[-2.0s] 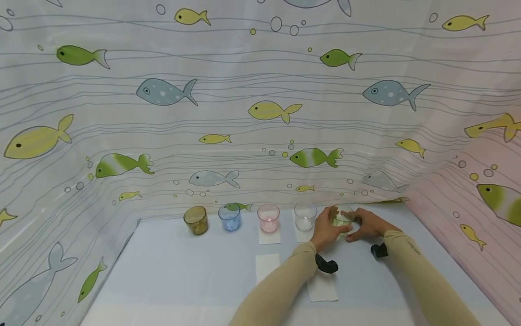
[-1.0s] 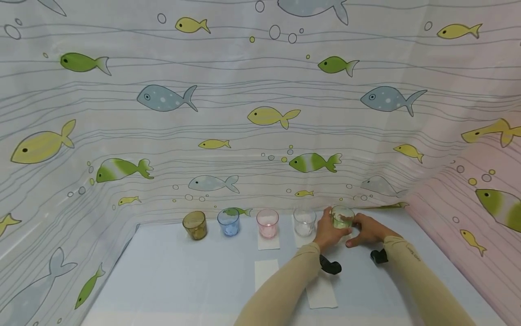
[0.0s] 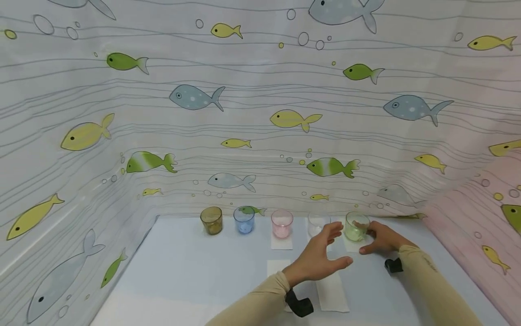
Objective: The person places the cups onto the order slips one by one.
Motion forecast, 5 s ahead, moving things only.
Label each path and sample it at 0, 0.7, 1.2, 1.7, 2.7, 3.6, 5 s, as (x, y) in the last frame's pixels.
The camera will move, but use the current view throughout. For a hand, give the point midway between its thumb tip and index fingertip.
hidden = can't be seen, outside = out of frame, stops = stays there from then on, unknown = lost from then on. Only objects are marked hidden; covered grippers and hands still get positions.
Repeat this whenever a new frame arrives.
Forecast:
left hand: (344, 241) (277, 237) (217, 213) (204, 216) (208, 217) (210, 219) (211, 215)
right hand: (356, 239) (357, 239) (357, 239) (355, 239) (365, 242) (324, 264) (284, 281)

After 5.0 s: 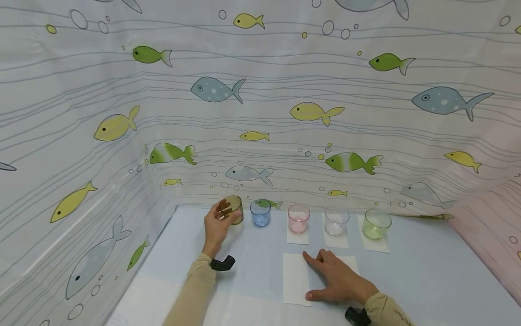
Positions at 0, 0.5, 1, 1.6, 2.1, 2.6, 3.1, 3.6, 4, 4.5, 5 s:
amber glass cup: (232, 210) (242, 205) (261, 220) (292, 253) (297, 268) stops
left hand: (228, 207) (238, 204) (259, 221) (291, 253) (296, 267) (298, 269) (298, 270) (297, 270) (297, 271) (297, 272) (280, 251)
right hand: (300, 276) (300, 276) (300, 276) (301, 277) (302, 279) (302, 278) (302, 279) (302, 279) (306, 277) (338, 268) (349, 279)

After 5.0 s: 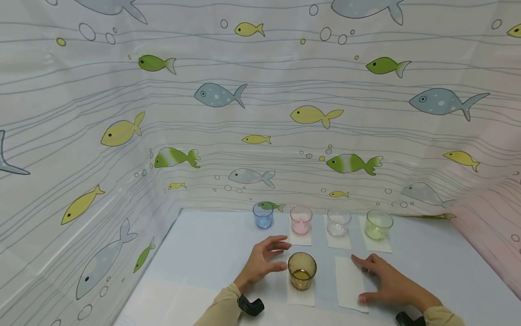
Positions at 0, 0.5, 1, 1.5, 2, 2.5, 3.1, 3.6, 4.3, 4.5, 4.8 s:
blue glass cup: (263, 216) (263, 216) (263, 216) (263, 216) (264, 213) (264, 215) (282, 211) (311, 221) (356, 257) (361, 266) (361, 274)
left hand: (282, 251) (256, 232) (247, 221) (255, 213) (262, 209) (264, 210) (282, 207) (313, 219) (357, 257) (364, 266) (363, 274)

